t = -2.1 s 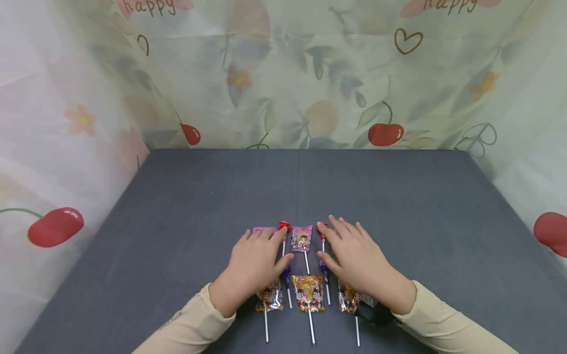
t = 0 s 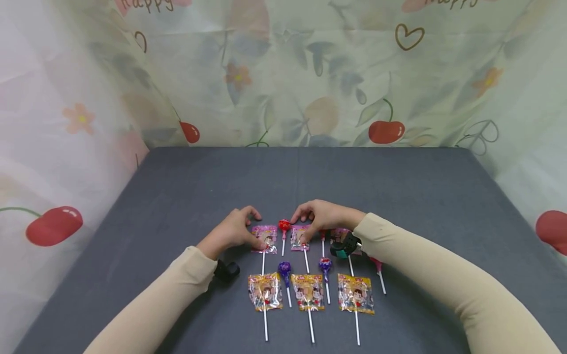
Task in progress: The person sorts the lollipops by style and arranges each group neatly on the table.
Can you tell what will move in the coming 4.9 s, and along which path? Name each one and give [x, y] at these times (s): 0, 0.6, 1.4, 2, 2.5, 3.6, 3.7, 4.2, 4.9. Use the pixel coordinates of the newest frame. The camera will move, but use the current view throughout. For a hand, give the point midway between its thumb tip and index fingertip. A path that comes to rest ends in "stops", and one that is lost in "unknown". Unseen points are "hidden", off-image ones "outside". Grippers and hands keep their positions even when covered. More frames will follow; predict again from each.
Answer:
flat lollipop in pink wrapper: [264, 240] [265, 241] [262, 225] [264, 171] [271, 189] [271, 193] stops
left hand: [264, 231] [264, 235] [260, 218] [261, 172] [266, 187] [264, 192] stops

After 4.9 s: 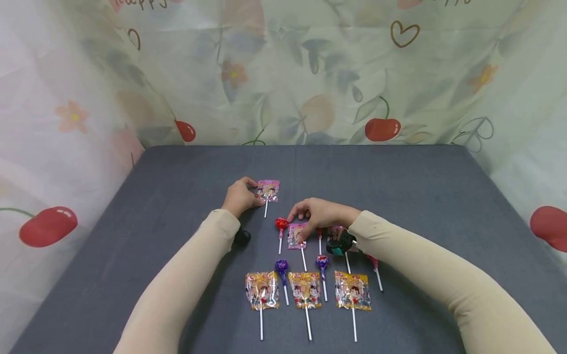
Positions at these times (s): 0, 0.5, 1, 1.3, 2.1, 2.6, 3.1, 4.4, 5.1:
flat lollipop in pink wrapper: [299, 236] [298, 237] [298, 237] [297, 236] [299, 233] [297, 226] [295, 203] [290, 189] [289, 191]
right hand: [293, 228] [292, 229] [296, 230] [296, 230] [295, 227] [295, 220] [294, 197] [290, 181] [291, 184]

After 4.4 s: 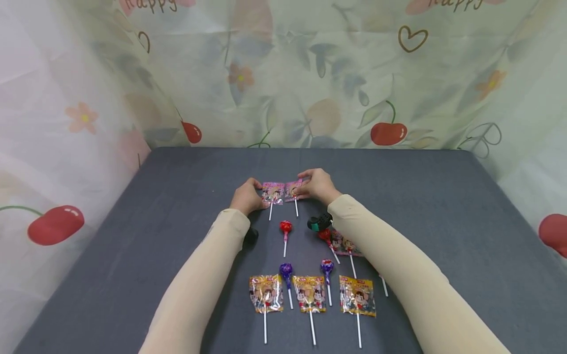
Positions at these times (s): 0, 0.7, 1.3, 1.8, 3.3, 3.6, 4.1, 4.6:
flat lollipop in pink wrapper: [346, 245] [346, 245] [346, 245] [346, 245] [347, 242] [348, 241] [348, 231] [353, 220]
right hand: [296, 183] [296, 187] [296, 187] [296, 186] [343, 236] [345, 236] [345, 224] [350, 214]

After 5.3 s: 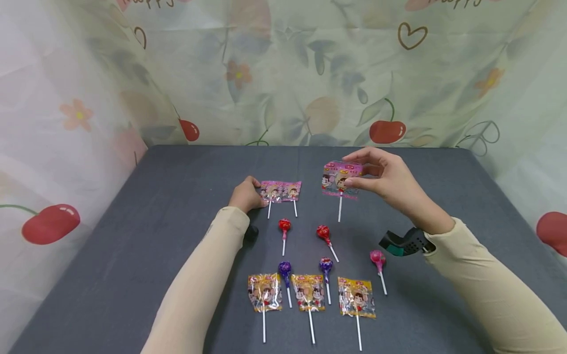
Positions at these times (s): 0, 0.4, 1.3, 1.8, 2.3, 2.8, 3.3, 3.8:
flat lollipop in pink wrapper: [342, 180] [315, 173] [310, 190] stops
right hand: [341, 171] [317, 164] [310, 181] [312, 184] [313, 185] [313, 186] [313, 187] [314, 182]

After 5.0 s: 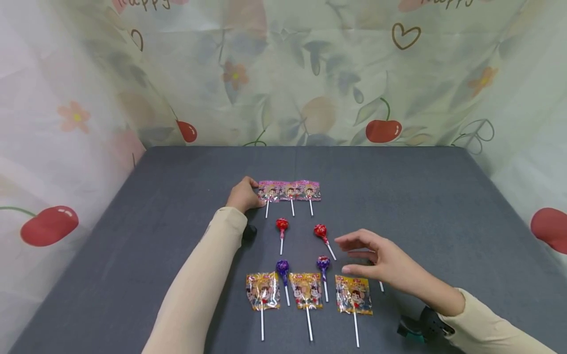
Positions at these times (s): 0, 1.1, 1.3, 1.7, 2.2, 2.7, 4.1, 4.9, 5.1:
flat lollipop in orange wrapper: [353, 296] [353, 296] [353, 295] [352, 294] [352, 294] [351, 295] [344, 284] [345, 235] [349, 213]
right hand: [337, 252] [344, 291] [344, 290] [343, 288] [340, 289] [343, 295] [333, 278] [337, 227] [344, 204]

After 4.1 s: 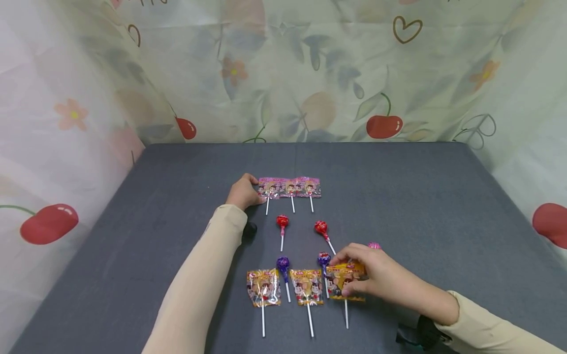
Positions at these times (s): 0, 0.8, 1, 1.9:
flat lollipop in orange wrapper: [346, 281] [346, 232] [350, 210] [333, 156]
right hand: [333, 275] [338, 224] [344, 201] [328, 149]

